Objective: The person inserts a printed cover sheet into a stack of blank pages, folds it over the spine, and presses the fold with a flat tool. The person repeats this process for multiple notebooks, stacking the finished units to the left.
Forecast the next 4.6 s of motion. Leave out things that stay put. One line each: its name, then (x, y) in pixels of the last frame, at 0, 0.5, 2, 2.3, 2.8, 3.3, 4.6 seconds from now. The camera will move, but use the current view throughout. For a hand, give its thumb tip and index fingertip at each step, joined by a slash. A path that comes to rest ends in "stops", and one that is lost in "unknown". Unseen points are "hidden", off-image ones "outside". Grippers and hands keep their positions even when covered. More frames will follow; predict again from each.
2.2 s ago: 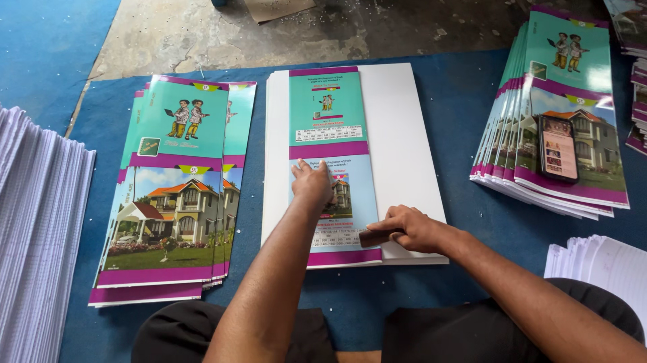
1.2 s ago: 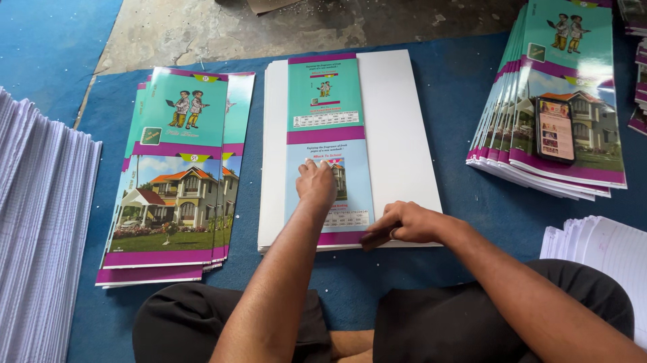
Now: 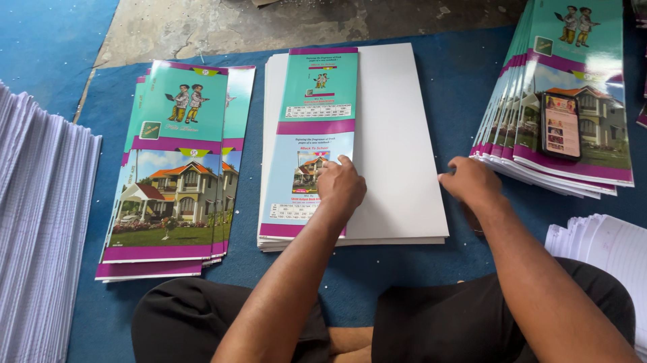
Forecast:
teal and purple printed cover sheet: (314, 139) (296, 116) (174, 152) stops
teal and purple printed cover sheet: (372, 139) (372, 139) (372, 139) (372, 139) (303, 144) (325, 147) (327, 150)
left hand: (355, 178)/(337, 155) (312, 149)/(308, 137) (142, 193)/(139, 172) (143, 199)/(134, 180) (195, 185)/(188, 171) (261, 182)/(246, 175) (265, 181)/(265, 183)
right hand: (439, 178)/(453, 165) (415, 186)/(434, 176) (414, 187)/(432, 172) (413, 188)/(437, 169) (414, 186)/(437, 166) (422, 171)/(428, 160) (422, 171)/(419, 166)

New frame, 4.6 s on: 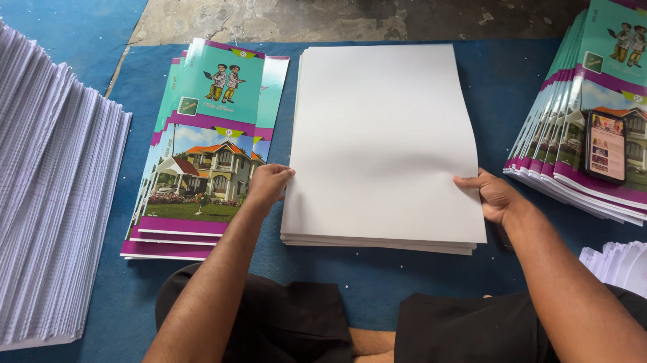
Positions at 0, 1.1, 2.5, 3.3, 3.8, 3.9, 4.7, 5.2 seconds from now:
teal and purple printed cover sheet: (382, 139) (377, 138) (404, 141) (406, 145) (387, 126) (383, 128) stops
left hand: (292, 171)/(291, 173) (297, 196)/(288, 189) (335, 185)/(327, 168) (341, 186)/(349, 172) (347, 153)/(351, 166) (350, 156)/(351, 168) (340, 147)/(346, 160) (347, 155)/(348, 166)
right hand: (454, 176)/(450, 170) (445, 178)/(450, 170) (501, 136)/(487, 124) (409, 163)/(408, 135) (362, 173)/(362, 150) (358, 170)/(359, 150) (361, 159)/(359, 144) (377, 135)/(388, 105)

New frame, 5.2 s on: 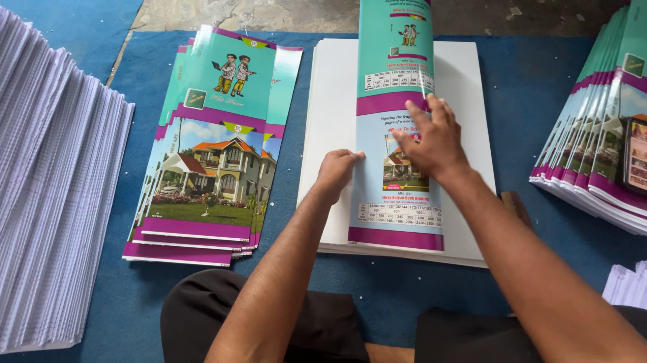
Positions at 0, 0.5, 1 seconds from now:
left hand: (361, 154)/(361, 166) (359, 163)/(339, 151) (355, 169)/(340, 157)
right hand: (396, 134)/(408, 104) (393, 145)/(409, 114) (388, 147)/(405, 117)

